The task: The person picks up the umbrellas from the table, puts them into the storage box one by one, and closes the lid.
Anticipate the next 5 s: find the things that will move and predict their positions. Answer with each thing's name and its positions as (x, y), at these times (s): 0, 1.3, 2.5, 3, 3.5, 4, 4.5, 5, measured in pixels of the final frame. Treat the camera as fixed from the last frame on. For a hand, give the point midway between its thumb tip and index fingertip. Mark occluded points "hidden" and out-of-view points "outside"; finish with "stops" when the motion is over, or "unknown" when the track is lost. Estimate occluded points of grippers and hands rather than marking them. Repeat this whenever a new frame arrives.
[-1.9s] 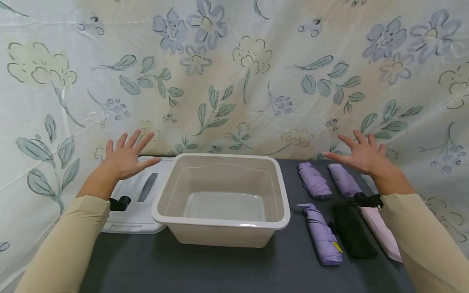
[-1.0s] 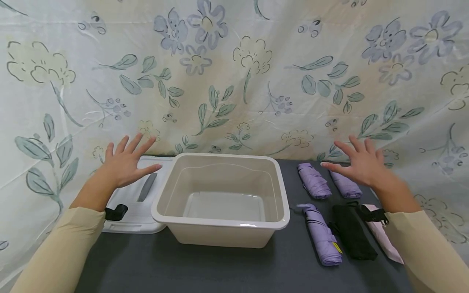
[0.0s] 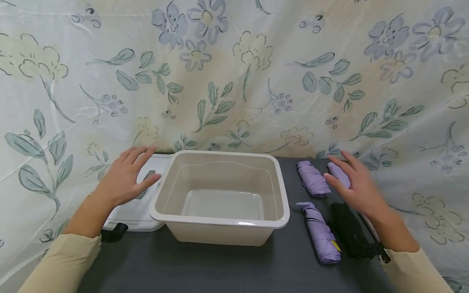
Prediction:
purple folded umbrella with yellow tag: (321, 234) (321, 234) (321, 234) (321, 234) (316, 232) (313, 232) (312, 231) (314, 223)
left hand: (158, 162) (165, 169) stops
right hand: (332, 167) (320, 212) (314, 222) (310, 223) (307, 224) (305, 225) (306, 223) (309, 213)

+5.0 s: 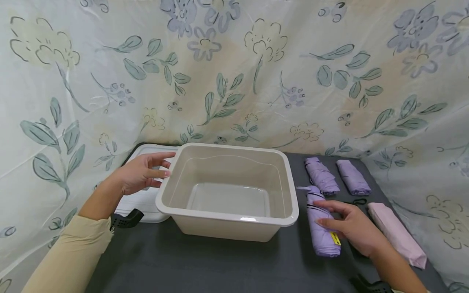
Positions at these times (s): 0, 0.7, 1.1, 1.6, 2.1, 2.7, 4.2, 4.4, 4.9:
purple folded umbrella with yellow tag: (322, 223) (329, 202) (324, 192) (306, 181) (282, 177) (255, 171) (216, 181) (213, 186) (208, 193)
right hand: (319, 214) (327, 192) (323, 181) (304, 168) (280, 163) (253, 158) (209, 172) (205, 178) (200, 188)

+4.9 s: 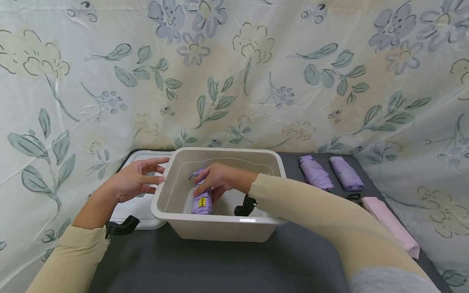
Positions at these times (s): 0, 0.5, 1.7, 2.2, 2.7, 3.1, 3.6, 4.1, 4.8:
purple folded umbrella with yellow tag: (203, 195) (200, 199) (193, 200) stops
right hand: (195, 190) (194, 198) (190, 194) (198, 186) (222, 174) (250, 164) (277, 163) (303, 172) (331, 183)

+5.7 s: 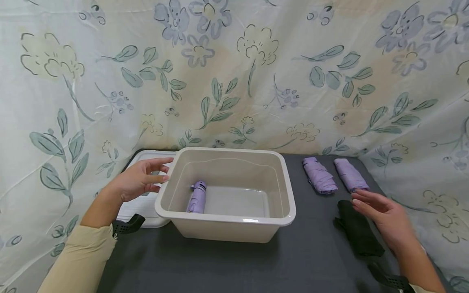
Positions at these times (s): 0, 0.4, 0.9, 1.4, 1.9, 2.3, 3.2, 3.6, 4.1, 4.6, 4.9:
black folded umbrella: (359, 229) (359, 229) (359, 229) (359, 229) (356, 229) (356, 229) (353, 227) (352, 225) (341, 220) (331, 212) (328, 205)
right hand: (357, 197) (360, 205) (357, 213) (356, 215) (353, 216) (351, 216) (347, 215) (347, 214) (336, 210) (328, 199) (327, 192)

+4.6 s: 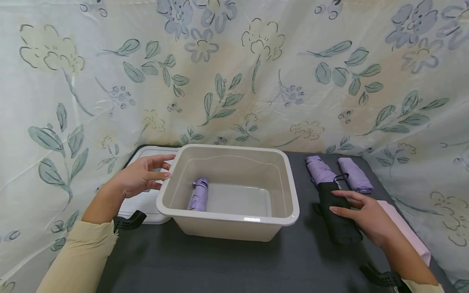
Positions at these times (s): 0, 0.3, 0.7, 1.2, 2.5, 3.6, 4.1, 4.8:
black folded umbrella: (339, 213) (336, 207) (337, 197) (329, 190) (280, 180) (258, 169) (247, 177) (233, 187)
right hand: (333, 199) (332, 192) (334, 182) (326, 174) (278, 165) (255, 155) (242, 165) (226, 173)

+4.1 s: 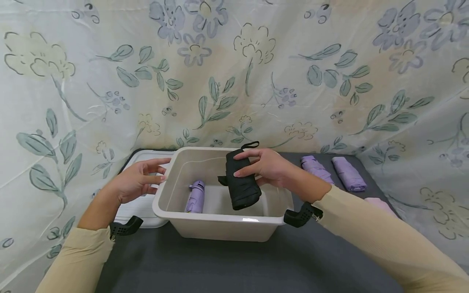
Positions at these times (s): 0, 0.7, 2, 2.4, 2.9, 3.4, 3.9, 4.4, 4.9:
black folded umbrella: (242, 179) (228, 189) (212, 195) (205, 197) (201, 196) (202, 197) (206, 199) (209, 200) (210, 201)
right hand: (237, 167) (221, 175) (206, 185) (199, 186) (197, 187) (201, 189) (204, 190) (202, 194) (205, 188)

